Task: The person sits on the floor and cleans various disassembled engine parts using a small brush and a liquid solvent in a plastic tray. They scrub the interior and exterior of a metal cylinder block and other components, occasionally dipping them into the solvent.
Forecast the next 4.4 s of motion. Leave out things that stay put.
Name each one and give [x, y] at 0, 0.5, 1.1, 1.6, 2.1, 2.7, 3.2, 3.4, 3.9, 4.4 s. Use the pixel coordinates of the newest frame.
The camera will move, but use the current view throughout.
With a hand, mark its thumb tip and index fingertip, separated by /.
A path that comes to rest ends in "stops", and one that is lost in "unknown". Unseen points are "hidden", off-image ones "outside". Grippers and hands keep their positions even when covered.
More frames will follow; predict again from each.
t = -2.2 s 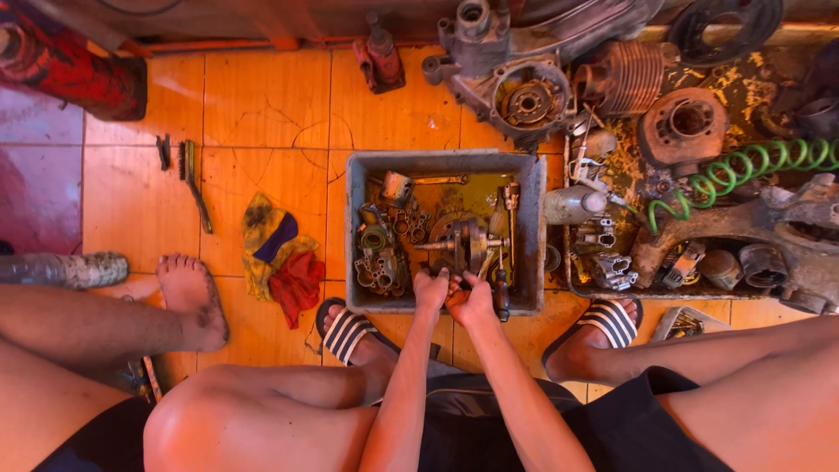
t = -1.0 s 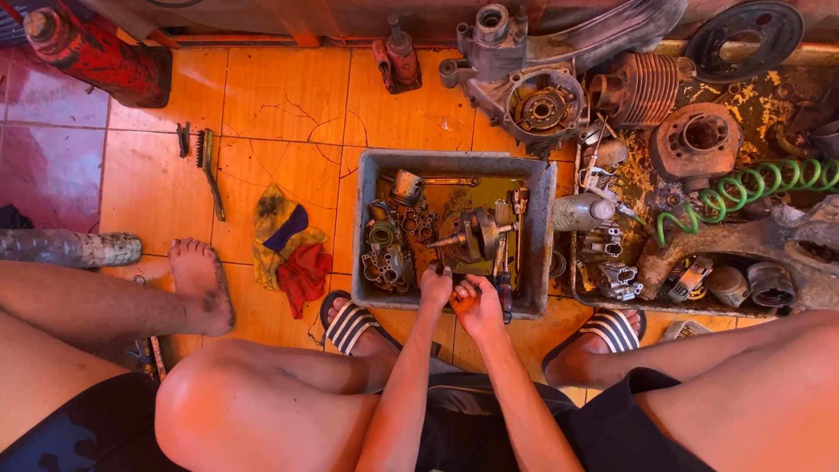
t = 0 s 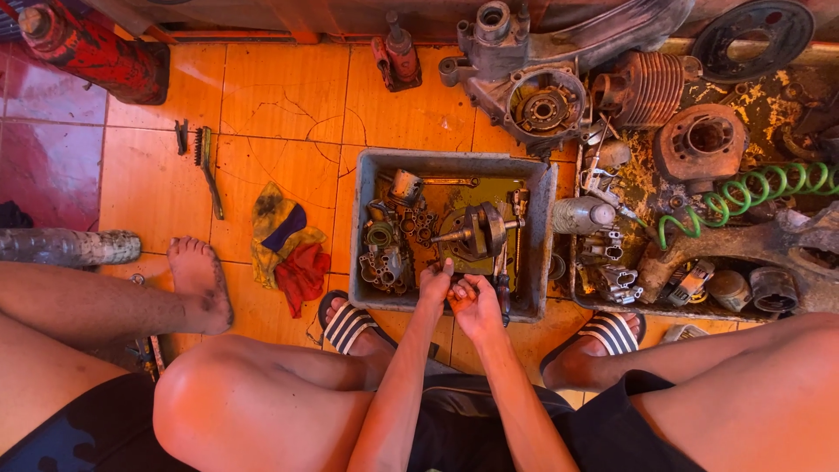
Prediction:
metal crankshaft: [482, 229] [482, 229] [482, 229] [496, 219] [504, 204] [506, 197] [507, 195] [505, 191] [506, 190] [518, 178]
left hand: [449, 259]/[441, 265] [454, 249]/[443, 259] [453, 253]/[445, 263] [456, 251]/[448, 263] [458, 250]/[456, 258] [448, 268]/[449, 260] [446, 267]/[440, 256] [458, 261]/[454, 251] [448, 272]/[449, 273] [446, 270]/[445, 273]
right hand: [463, 277]/[474, 289] [466, 273]/[475, 287] [458, 274]/[477, 292] [467, 248]/[496, 211] [471, 229]/[508, 202] [476, 220]/[515, 194] [478, 218]/[515, 189] [478, 216]/[515, 184] [479, 213]/[516, 180] [489, 200]/[532, 165]

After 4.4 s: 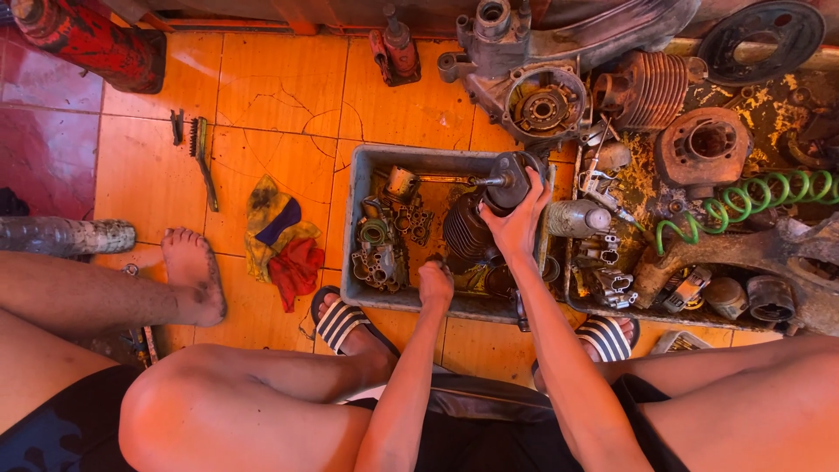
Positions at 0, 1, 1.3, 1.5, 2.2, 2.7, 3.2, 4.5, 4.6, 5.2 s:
metal crankshaft: [513, 181] [484, 221] [468, 234] [467, 233] [470, 233] [469, 229] [465, 229] [459, 238] stops
thin metal cleaning tool: hidden [382, 221] [372, 211] [377, 206] [420, 209] hidden hidden hidden hidden hidden
left hand: [441, 268]/[440, 272] [387, 226]/[389, 223] [373, 211]/[374, 206] [378, 208]/[379, 202] [436, 213]/[439, 217] [490, 235]/[463, 228] [484, 234]/[462, 224] [477, 241]/[457, 237] [478, 241]/[456, 238] [446, 235]/[450, 221]
right hand: [484, 201]/[529, 167] [458, 241]/[490, 224] [449, 251]/[467, 239] [450, 255]/[463, 241] [552, 223]/[524, 218] [476, 263]/[493, 260] [477, 275]/[488, 260] [458, 275]/[476, 269] [459, 276]/[476, 272] [457, 255]/[464, 230]

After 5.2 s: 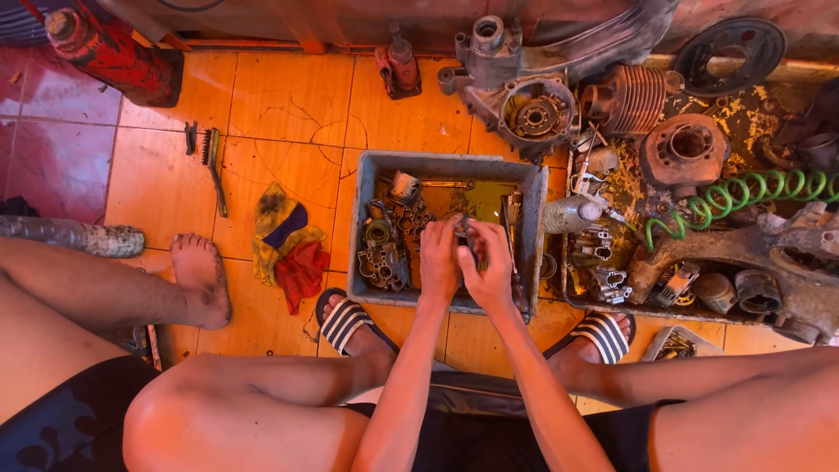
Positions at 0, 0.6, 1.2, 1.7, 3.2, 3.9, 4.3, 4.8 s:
gray metal carburetor body: [384, 266] [373, 258] [366, 263] [379, 266] [453, 240] [477, 237] [462, 248] [449, 241]
thin metal cleaning tool: hidden [399, 245] [365, 254] [387, 247] [496, 166] [536, 189] [489, 217] [505, 213]
left hand: [451, 227]/[454, 216] [392, 253]/[377, 239] [371, 280]/[350, 264] [399, 271]/[361, 269] [484, 197]/[446, 214] [467, 205]/[478, 214] [453, 203]/[465, 213] [423, 203]/[464, 194]
right hand: [462, 244]/[468, 222] [412, 250]/[415, 253] [383, 255]/[381, 252] [396, 247]/[388, 257] [505, 178]/[493, 182] [539, 204]/[516, 223] [500, 223]/[474, 237] [512, 224]/[506, 209]

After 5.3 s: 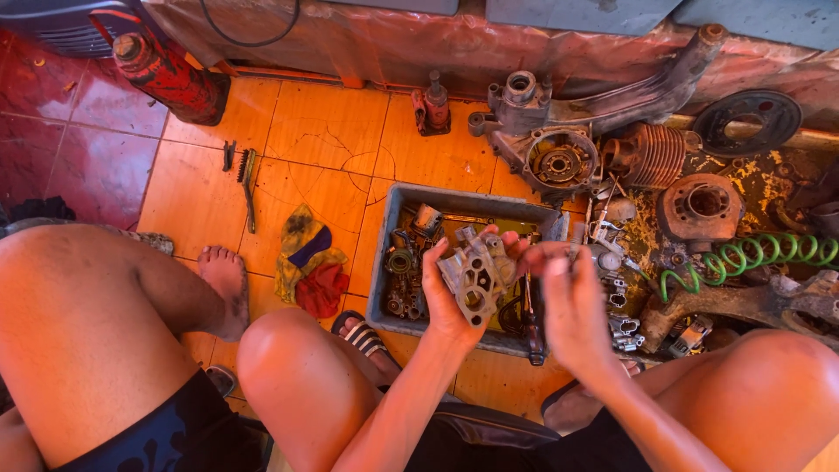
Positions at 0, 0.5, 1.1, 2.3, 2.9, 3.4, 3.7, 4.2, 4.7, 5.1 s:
gray metal carburetor body: [477, 275] [484, 275] [481, 273] [490, 290] [489, 290] [490, 290] [492, 288] [511, 268] [495, 265] [491, 264]
thin metal cleaning tool: [561, 254] [551, 270] [492, 354] [539, 293] [542, 298] [547, 290] [540, 287] [570, 244] [544, 275] [551, 273]
left hand: [445, 239]/[492, 223] [447, 250]/[502, 225] [436, 248]/[490, 248] [449, 254]/[500, 235] [449, 252]/[501, 240] [449, 251]/[501, 238] [453, 251]/[504, 231] [497, 264]/[500, 247] [462, 236]/[501, 242] [465, 225]/[517, 234]
right hand: [554, 258]/[536, 256] [485, 287]/[516, 280] [468, 328]/[494, 335] [557, 291]/[554, 288] [571, 308]/[561, 299] [579, 297]/[568, 289] [562, 293]/[551, 286] [587, 243]/[581, 236] [555, 282]/[548, 273] [573, 279]/[567, 270]

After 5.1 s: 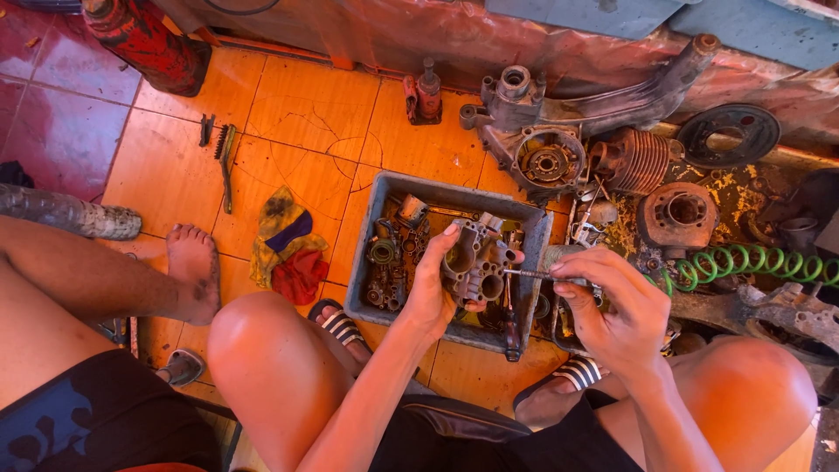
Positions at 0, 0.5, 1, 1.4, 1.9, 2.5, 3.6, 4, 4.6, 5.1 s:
gray metal carburetor body: [478, 261] [479, 260] [478, 262] [480, 264] [479, 265] [474, 260] [470, 256] [468, 258] [464, 255] [461, 255]
thin metal cleaning tool: [539, 274] [541, 276] [533, 276] [533, 282] [523, 278] [536, 269] [514, 292] [515, 291] [511, 285] [511, 293]
left hand: [454, 220]/[506, 232] [453, 217]/[509, 233] [458, 217]/[505, 245] [456, 227]/[486, 251] [458, 228]/[492, 260] [443, 229]/[488, 246] [441, 233]/[463, 240] [446, 234]/[453, 232] [431, 232]/[447, 223] [417, 231]/[441, 225]
right hand: [560, 282]/[555, 272] [566, 283]/[562, 271] [551, 281]/[550, 272] [535, 285]/[538, 278] [533, 271]/[552, 296] [554, 270]/[553, 262] [531, 291]/[529, 286] [512, 285]/[533, 302] [527, 290]/[530, 284] [526, 300]/[525, 283]

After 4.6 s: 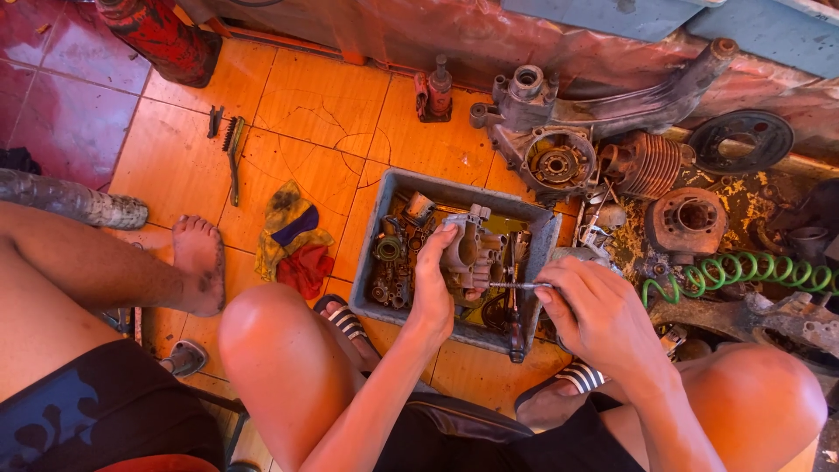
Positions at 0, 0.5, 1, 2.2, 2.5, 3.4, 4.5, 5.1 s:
gray metal carburetor body: [473, 254] [469, 254] [474, 262] [480, 267] [470, 255] [470, 254] [470, 253] [471, 277]
thin metal cleaning tool: [523, 286] [522, 294] [514, 323] [515, 327] [524, 291] [515, 291] [534, 284] [562, 264]
left hand: [441, 230]/[456, 222] [426, 229]/[450, 223] [431, 232]/[470, 224] [437, 236]/[480, 229] [430, 228]/[459, 222] [441, 215]/[481, 243] [445, 229]/[486, 242] [438, 235]/[505, 245]
right hand: [539, 291]/[542, 285] [538, 302]/[536, 284] [528, 350]/[538, 319] [509, 355]/[530, 328] [524, 297]/[546, 291] [528, 291]/[552, 313] [560, 285]/[559, 276] [617, 270]/[609, 262]

